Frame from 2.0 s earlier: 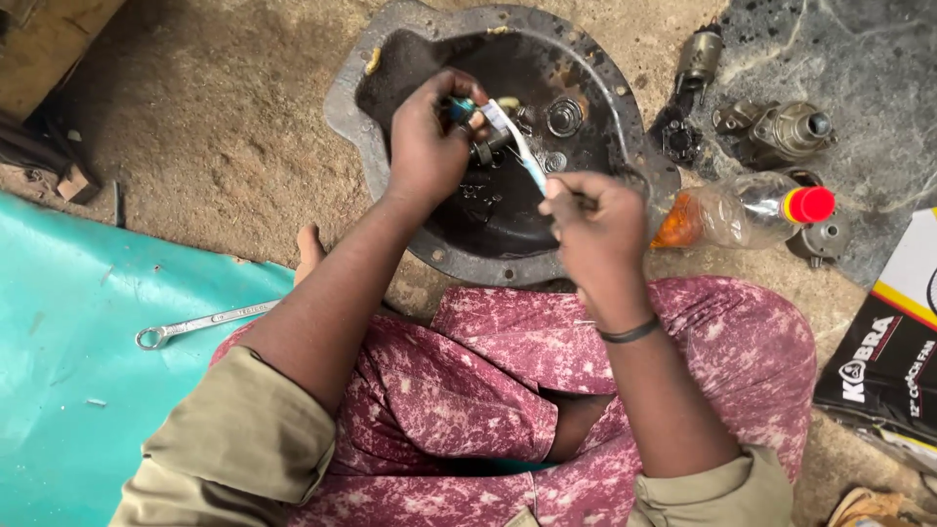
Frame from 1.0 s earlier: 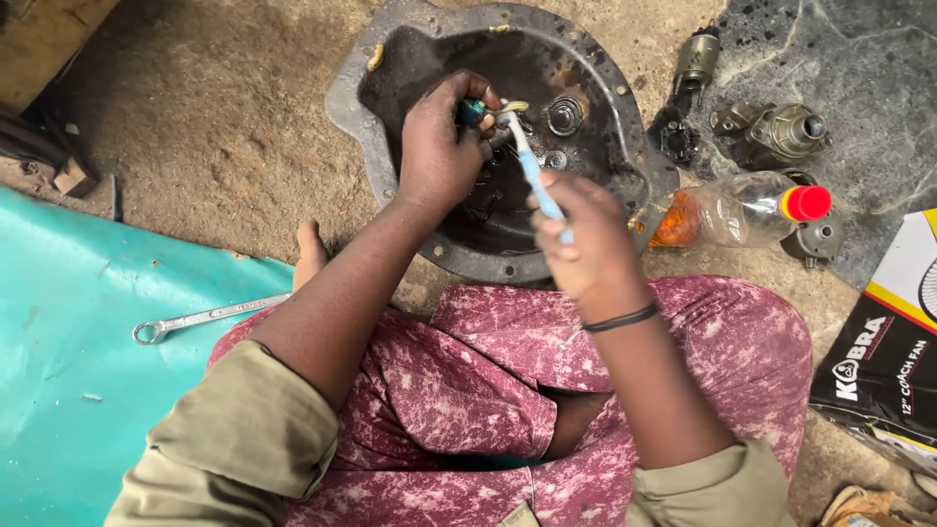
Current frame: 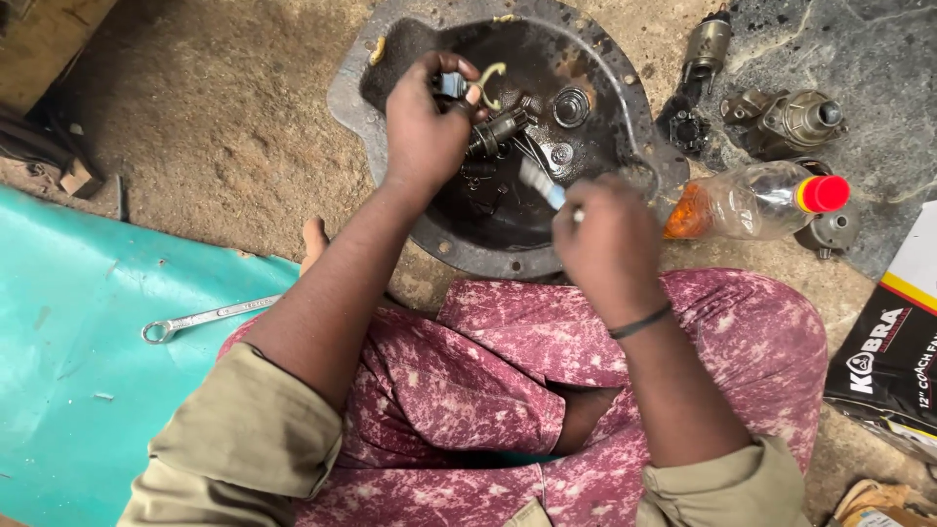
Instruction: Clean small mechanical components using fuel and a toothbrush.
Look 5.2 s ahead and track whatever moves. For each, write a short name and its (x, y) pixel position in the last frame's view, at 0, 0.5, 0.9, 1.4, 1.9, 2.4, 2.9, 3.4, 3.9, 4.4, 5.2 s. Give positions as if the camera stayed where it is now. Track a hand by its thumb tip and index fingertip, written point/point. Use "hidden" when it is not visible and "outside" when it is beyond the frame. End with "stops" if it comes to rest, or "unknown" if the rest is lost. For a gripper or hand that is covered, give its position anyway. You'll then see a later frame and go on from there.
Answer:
blue and white toothbrush: (552, 192) (580, 123) (570, 124) (525, 212) (532, 203) (579, 150) (564, 147) (549, 140) (555, 153) (551, 159) (563, 170)
small forked lever with teal pivot: (467, 86) (478, 81) (490, 89) (489, 87) (497, 95) (481, 88) (513, 102) (505, 90) (513, 94) (509, 89) (487, 72)
left hand: (470, 96)/(474, 76) (471, 97)/(479, 80) (470, 89)/(493, 93) (469, 80)/(475, 79) (508, 104)/(488, 101) (476, 83)/(477, 82) (510, 103)/(513, 110) (496, 94)/(504, 104) (494, 95)/(501, 101) (496, 91)/(508, 103) (474, 77)/(489, 83)
right hand: (565, 209)/(562, 207) (598, 158)/(604, 140) (583, 157)/(587, 141) (541, 221)/(542, 219) (544, 213)/(543, 209) (603, 186)/(602, 172) (589, 183)/(588, 171) (570, 182)/(570, 168) (566, 184)/(566, 170) (568, 186)/(567, 173) (579, 196)/(582, 187)

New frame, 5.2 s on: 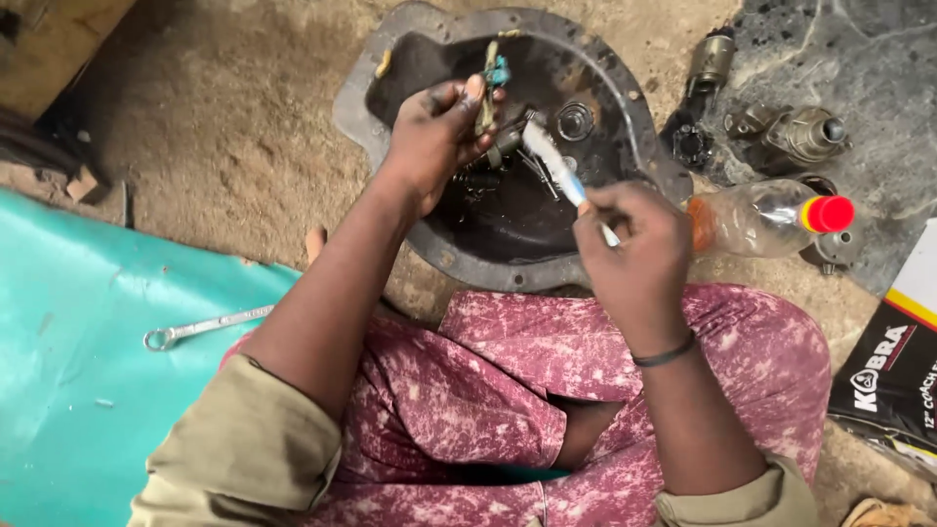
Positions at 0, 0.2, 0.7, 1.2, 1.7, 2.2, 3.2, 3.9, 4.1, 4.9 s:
blue and white toothbrush: (567, 180) (521, 216) (542, 210) (534, 205) (593, 146) (546, 135) (542, 145) (523, 230) (545, 193) (551, 161)
small forked lever with teal pivot: (490, 83) (504, 82) (482, 103) (483, 113) (499, 104) (520, 116) (517, 119) (479, 113) (477, 120) (494, 135)
left hand: (477, 88)/(493, 93) (483, 95)/(500, 91) (475, 89)/(487, 104) (482, 93)/(490, 99) (495, 115)/(504, 98) (514, 120)/(528, 116) (509, 147)/(520, 124) (488, 124)/(483, 95) (485, 130)/(478, 104) (502, 142)/(496, 127)
right hand: (583, 205)/(586, 197) (537, 224)/(538, 217) (558, 221)/(557, 218) (547, 221)/(548, 215) (608, 188)/(611, 163) (542, 195)/(553, 153) (550, 201)/(551, 162) (541, 244)/(538, 224) (556, 222)/(549, 195) (562, 188)/(561, 160)

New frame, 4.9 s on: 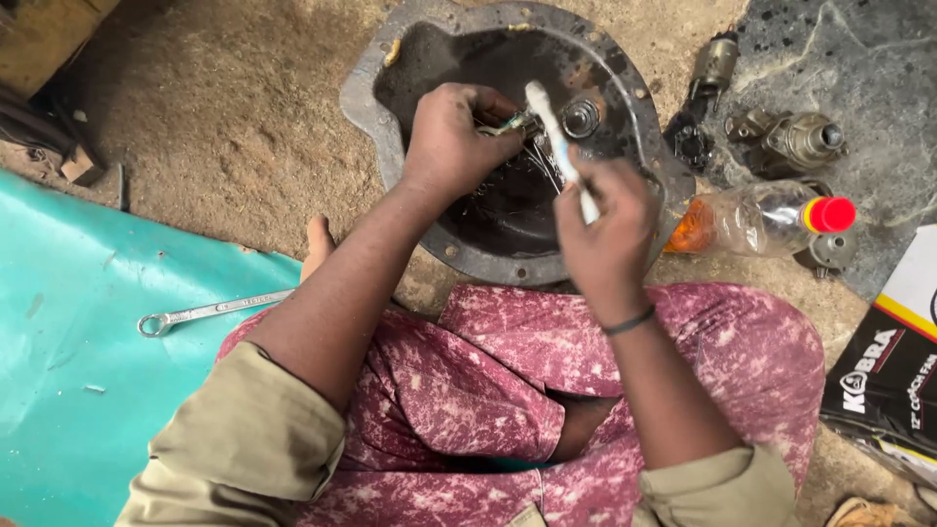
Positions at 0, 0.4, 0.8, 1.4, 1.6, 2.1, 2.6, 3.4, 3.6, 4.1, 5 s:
blue and white toothbrush: (564, 154) (578, 155) (560, 170) (555, 190) (535, 214) (540, 153) (537, 163) (534, 187) (549, 193) (549, 159) (541, 187)
small forked lever with teal pivot: (507, 126) (514, 126) (505, 134) (502, 112) (498, 99) (509, 110) (510, 89) (485, 84) (497, 82) (496, 87) (483, 85)
left hand: (515, 133)/(508, 118) (514, 143)/(506, 128) (515, 138)/(497, 122) (507, 124)/(493, 107) (505, 102)/(497, 97) (498, 114)/(509, 103) (491, 108)/(502, 85) (482, 98)/(486, 63) (481, 98)/(488, 72) (482, 94)/(488, 78) (479, 84)/(475, 73)
right hand: (574, 181)/(574, 153) (584, 183)/(585, 153) (570, 198)/(572, 169) (566, 202)/(566, 185) (547, 222)/(548, 208) (550, 187)/(546, 155) (545, 200)/(544, 167) (550, 216)/(547, 181) (563, 209)/(556, 190) (563, 189)/(561, 168) (559, 210)/(556, 191)

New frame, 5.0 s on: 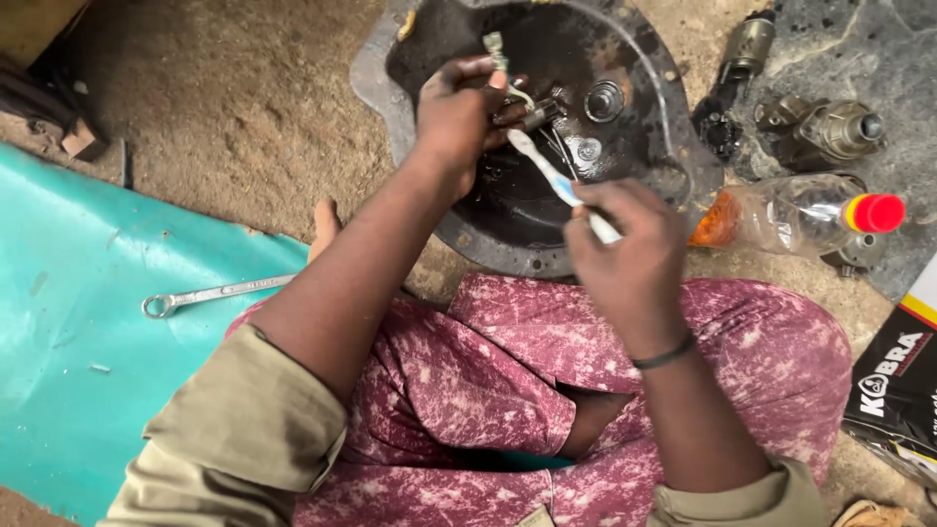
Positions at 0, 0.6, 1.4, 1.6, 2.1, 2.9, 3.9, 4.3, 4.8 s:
blue and white toothbrush: (562, 184) (554, 220) stops
small forked lever with teal pivot: (505, 75) (511, 88) (539, 122) (537, 125) (548, 134) (541, 146) stops
red-capped plastic bottle of orange fuel: (791, 215) (791, 215) (791, 184) (900, 135) (888, 97) (876, 104) (864, 106) stops
left hand: (501, 74)/(497, 62) (528, 89)/(511, 82) (542, 134)/(532, 121) (550, 125)/(536, 117) (561, 136)/(557, 118) (556, 142)/(562, 113) (556, 124)/(572, 109) (555, 126)/(573, 116) (547, 120)/(569, 116)
right hand: (581, 209)/(580, 189) (782, 243)/(716, 228) (858, 175)/(785, 154) (848, 133)/(808, 100) (744, 104)/(812, 61) (732, 113)/(845, 54) (718, 133)/(838, 59) (719, 132)/(854, 56) (725, 133)/(842, 66)

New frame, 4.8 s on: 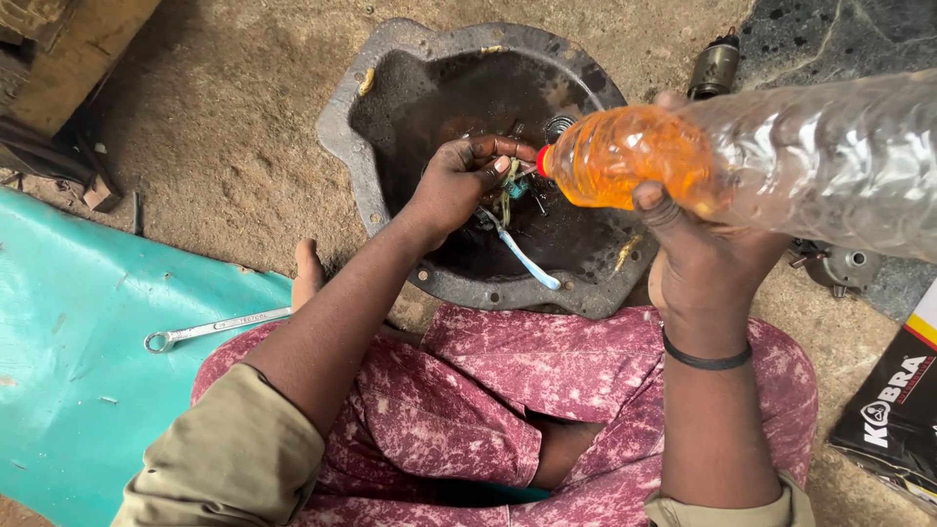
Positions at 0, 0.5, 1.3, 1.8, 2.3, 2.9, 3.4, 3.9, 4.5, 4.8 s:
small forked lever with teal pivot: (511, 187) (510, 187) (519, 185) (526, 189) (524, 188) (524, 186) stops
red-capped plastic bottle of orange fuel: (764, 161) (754, 162) (762, 166) (765, 164) (764, 166) (745, 166) (760, 181) (757, 183) stops
left hand: (508, 163)/(530, 158) (508, 162)/(531, 155) (508, 156)/(518, 148) (518, 168)/(517, 156) (520, 169)/(518, 157) (519, 163)/(514, 158) (521, 160)/(510, 164) (517, 155)/(502, 165) (501, 154)/(506, 173) (502, 164)/(509, 185)
right hand: (643, 184)/(756, 112) (628, 194)/(761, 113) (649, 192)/(780, 122) (673, 191)/(816, 131) (653, 188)/(799, 121) (615, 203)/(733, 116) (680, 208)/(825, 150) (677, 212)/(819, 152) (686, 213)/(853, 164) (674, 215)/(838, 161)

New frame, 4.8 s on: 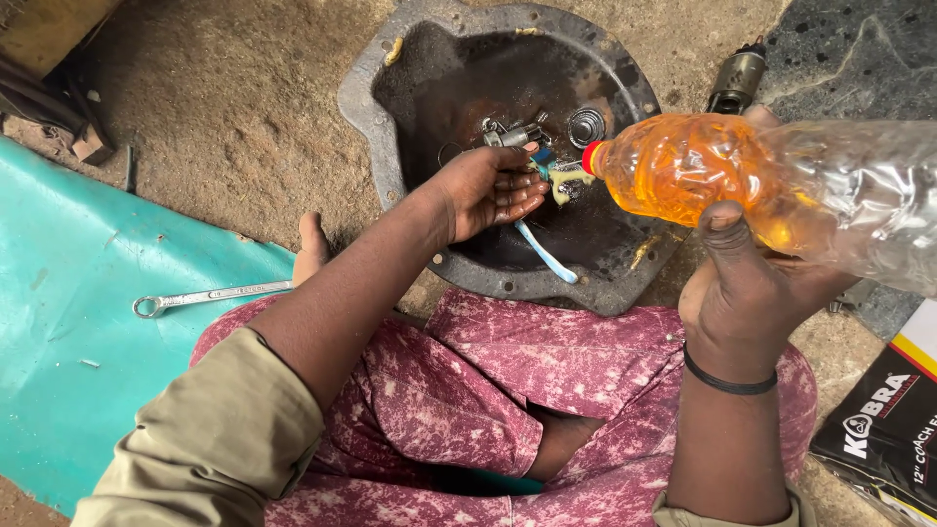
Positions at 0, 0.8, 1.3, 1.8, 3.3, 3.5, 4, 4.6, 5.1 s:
small forked lever with teal pivot: (553, 171) (549, 175) (549, 175) (547, 173) (482, 116) (480, 123) (500, 112) (713, 98) (689, 131)
red-capped plastic bottle of orange fuel: (796, 187) (791, 188) (791, 188) (794, 175) (753, 262) (761, 271) stops
left hand: (526, 149)/(531, 170) (528, 152)/(528, 163) (529, 142)/(517, 154) (529, 136)/(511, 145) (470, 105)/(446, 93) (468, 106)/(447, 97) (519, 102)/(500, 91) (772, 62)/(747, 63) (685, 68)/(681, 27)
right hand: (712, 213)/(884, 172) (712, 216)/(880, 173) (712, 221)/(878, 172) (777, 175)/(861, 150) (769, 273)/(720, 238) (749, 328)/(700, 297) (617, 269)/(587, 269) (645, 255)/(599, 276) (664, 257)/(625, 271)

